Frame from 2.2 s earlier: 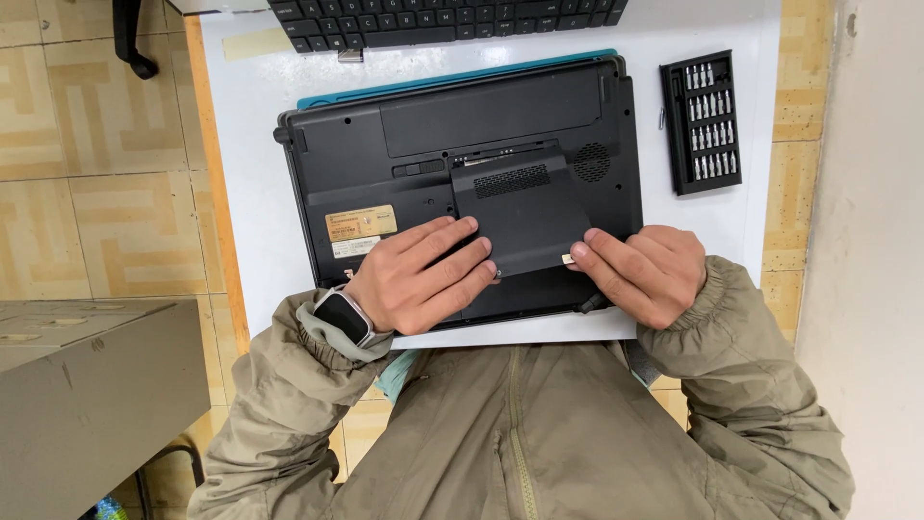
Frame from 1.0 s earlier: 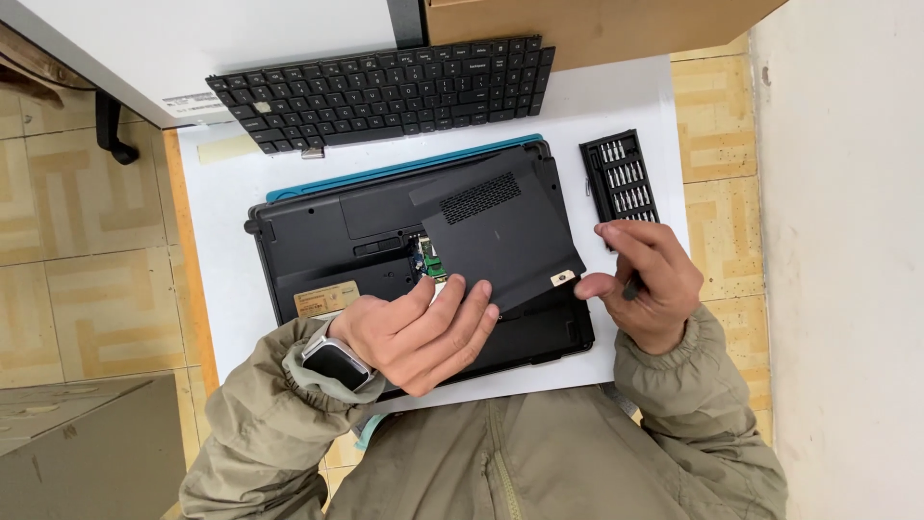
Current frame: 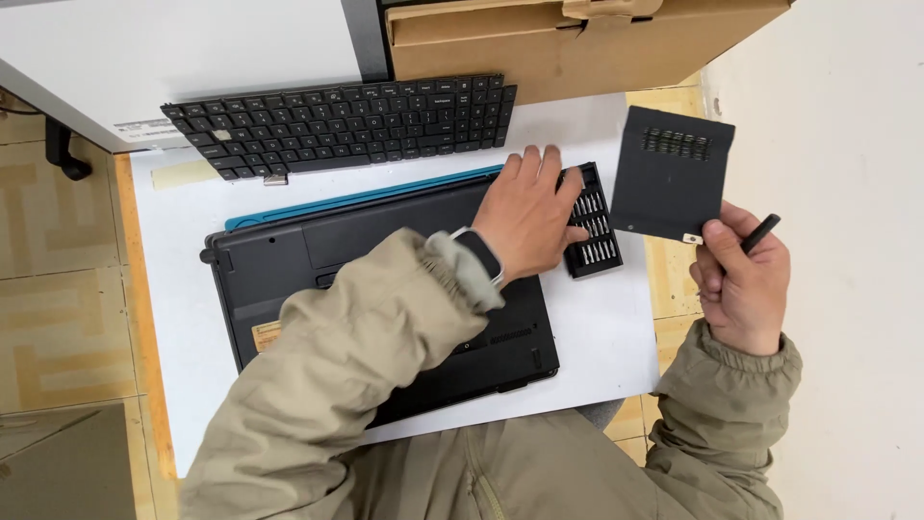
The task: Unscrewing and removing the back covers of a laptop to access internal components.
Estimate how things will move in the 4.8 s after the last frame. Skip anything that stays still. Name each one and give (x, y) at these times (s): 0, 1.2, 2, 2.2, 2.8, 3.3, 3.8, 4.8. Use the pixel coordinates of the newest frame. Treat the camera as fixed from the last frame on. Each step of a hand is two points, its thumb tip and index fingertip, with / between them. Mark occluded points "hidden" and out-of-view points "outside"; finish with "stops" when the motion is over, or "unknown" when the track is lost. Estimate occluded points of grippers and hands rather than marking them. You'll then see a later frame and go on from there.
black vented cover panel: (671, 175) (569, 156) (543, 168) stops
black precision screwdriver: (756, 235) (638, 167) (554, 258) (534, 258) stops
black screwdriver bit case: (589, 221) (594, 241) stops
left hand: (585, 235)/(569, 170) (250, 393)/(217, 348) (215, 386)/(220, 366) (214, 386)/(221, 369) (212, 394)/(220, 373) (243, 409)/(214, 378) (240, 418)/(215, 390) (241, 411)/(216, 391)
right hand: (712, 226)/(709, 205) (611, 174)/(615, 171) (583, 278)/(575, 247) (554, 279)/(557, 261) (550, 277)/(555, 266) (550, 309)/(546, 306) (550, 304)/(549, 318) (567, 314)/(561, 328)

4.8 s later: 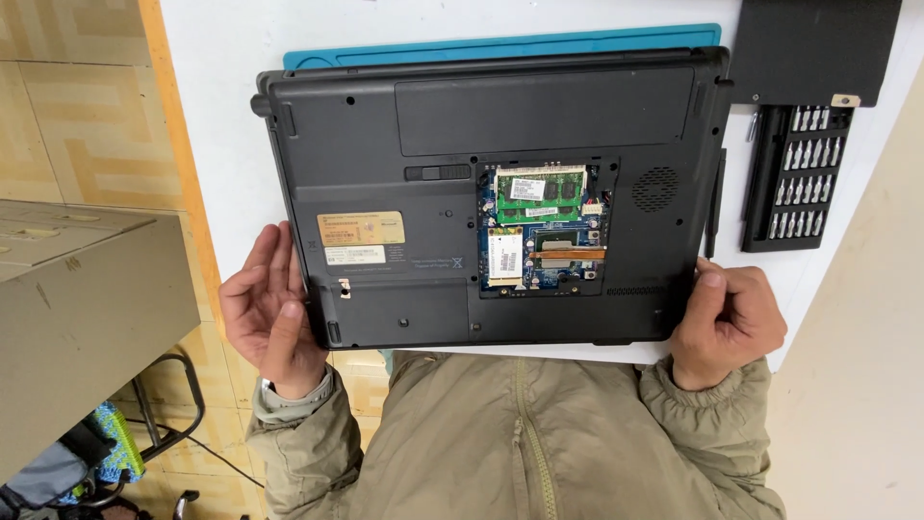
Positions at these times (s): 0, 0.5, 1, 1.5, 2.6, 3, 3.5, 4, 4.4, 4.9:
left hand: (295, 301)/(266, 274) (296, 299)/(268, 274) (294, 298)/(270, 276) (293, 297)/(271, 277) (289, 294)/(270, 275) (283, 303)/(264, 275) (288, 298)/(261, 265) (264, 295)/(244, 288) (267, 306)/(247, 291) (260, 323)/(236, 298)
right hand: (719, 268)/(699, 280) (714, 213)/(727, 225) (738, 229)/(737, 220) (568, 288)/(570, 256) (503, 312)/(499, 261) (655, 282)/(679, 239) (642, 298)/(677, 252) (718, 321)/(731, 296) (723, 307)/(727, 290) (721, 305)/(716, 290)

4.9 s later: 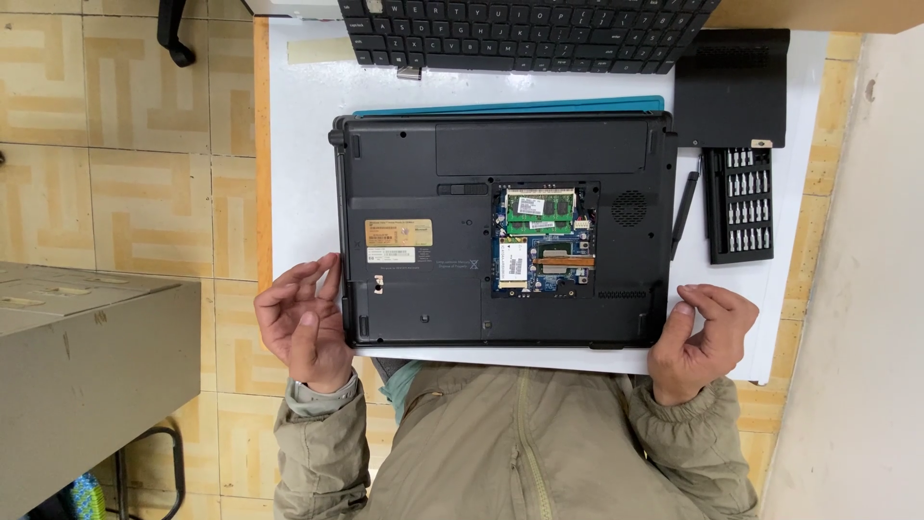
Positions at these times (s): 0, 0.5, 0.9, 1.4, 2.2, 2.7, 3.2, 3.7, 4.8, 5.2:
left hand: (311, 314)/(296, 291) (293, 323)/(278, 292) (304, 318)/(288, 290) (297, 324)/(276, 295) (302, 318)/(282, 296) stops
right hand: (690, 300)/(684, 288) (689, 306)/(681, 294) (689, 305)/(681, 292) (686, 301)/(676, 292) (675, 292)/(658, 285) (675, 294)/(657, 283) (583, 192)/(589, 192) (555, 173)/(570, 176) (543, 195)/(570, 181) (534, 208)/(570, 188)

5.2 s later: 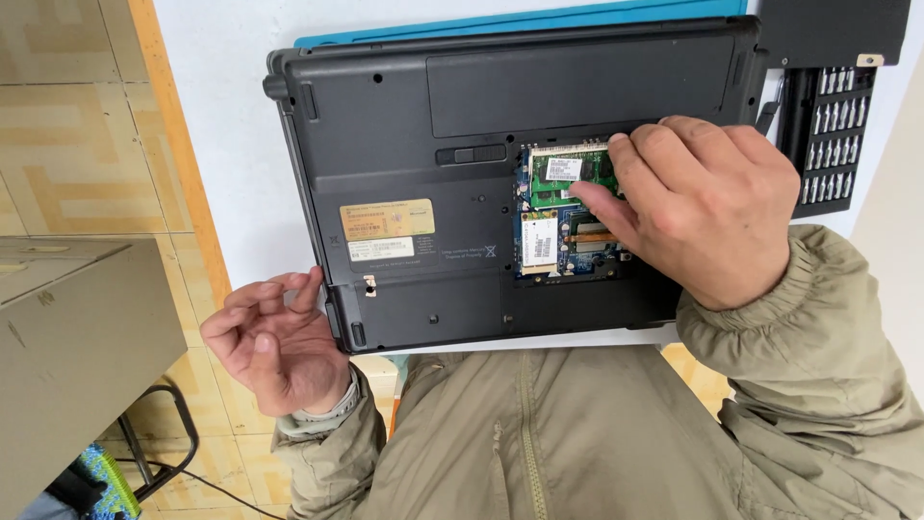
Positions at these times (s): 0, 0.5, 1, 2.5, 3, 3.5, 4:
black vented cover panel: (833, 29) (833, 29) (833, 29) (833, 29) outside outside outside
left hand: (270, 335)/(245, 316) (271, 336)/(247, 314) (268, 333)/(246, 311) (277, 327)/(247, 302) (277, 315)/(247, 295) (267, 321)/(248, 291) (742, 152)/(769, 151)
right hand: (570, 178)/(620, 145) (569, 187)/(619, 147) (818, 154)/(821, 145) (860, 70)/outside outside outside outside

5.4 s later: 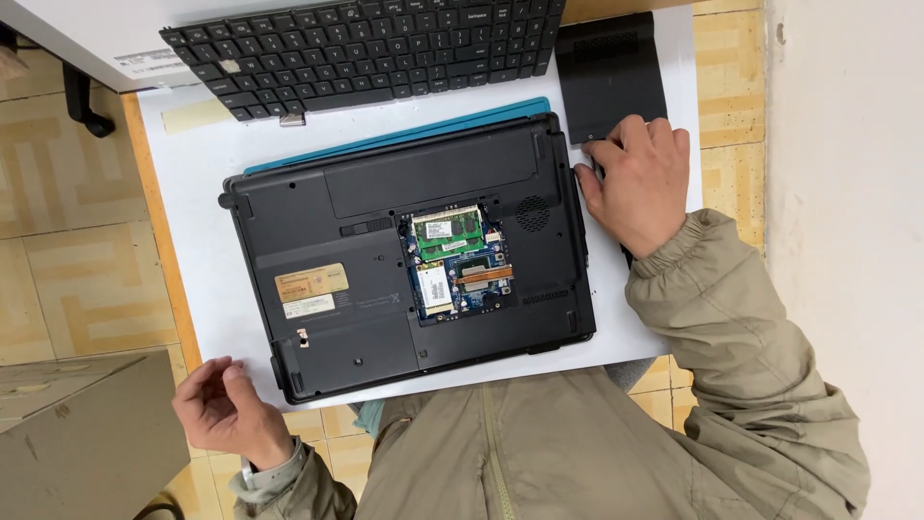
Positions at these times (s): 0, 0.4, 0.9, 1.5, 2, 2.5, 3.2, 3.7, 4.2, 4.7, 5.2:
black precision screwdriver: (579, 217) (579, 217) (579, 217) (580, 232) (611, 221) (546, 342) (515, 334) (258, 399) (327, 364) (369, 361) (382, 355)
small silver screwdriver bit: hidden hidden hidden hidden hidden (585, 345) (667, 273) (646, 161) (659, 157) (651, 159) (661, 145)
left hand: (227, 368)/(211, 367) (226, 372)/(214, 371) (228, 377)/(216, 374) (228, 376)/(217, 373) (323, 396)/(325, 389) (521, 346)/(528, 323) (492, 345)/(510, 330) (272, 383)/(252, 377) (339, 355)/(330, 336) (378, 353)/(378, 334) (389, 362)/(386, 335)
right hand: (580, 165)/(588, 148) (590, 179)/(594, 154) (593, 170)/(598, 169) (583, 226)/(597, 216) (631, 259)/(640, 254) (599, 343)/(594, 343) (690, 267)/(676, 279) (649, 149)/(656, 156) (662, 154)/(672, 148) (651, 164)/(664, 156) (672, 147)/(669, 147)

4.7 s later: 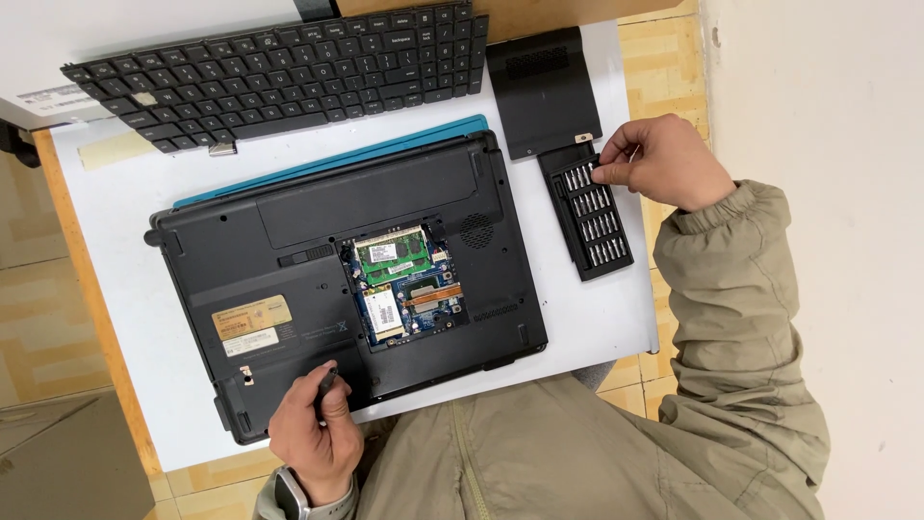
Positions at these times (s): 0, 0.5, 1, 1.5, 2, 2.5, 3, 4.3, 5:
black precision screwdriver: (325, 393) (334, 392) (384, 394) (384, 390) (411, 375) (441, 398) (475, 431) (464, 371) (579, 254)
small silver screwdriver bit: (592, 172) (599, 159) (435, 333) (416, 321) (426, 368) (459, 384) (487, 421) hidden hidden
left hand: (331, 386)/(330, 366) (341, 395)/(338, 367) (389, 411)/(398, 370) (387, 403)/(398, 370) (395, 382)/(407, 368) (414, 406)/(429, 390) (461, 437)/(475, 419) (452, 400)/(456, 386) (238, 371)/(172, 357)
right hand: (592, 177)/(604, 168) (609, 160)/(608, 160) (471, 329)/(440, 335) (478, 321)/(421, 325) (453, 356)/(428, 360) (482, 373)/(455, 390) (536, 396)/(490, 431) (479, 374)/(468, 337) (565, 250)/(556, 240)

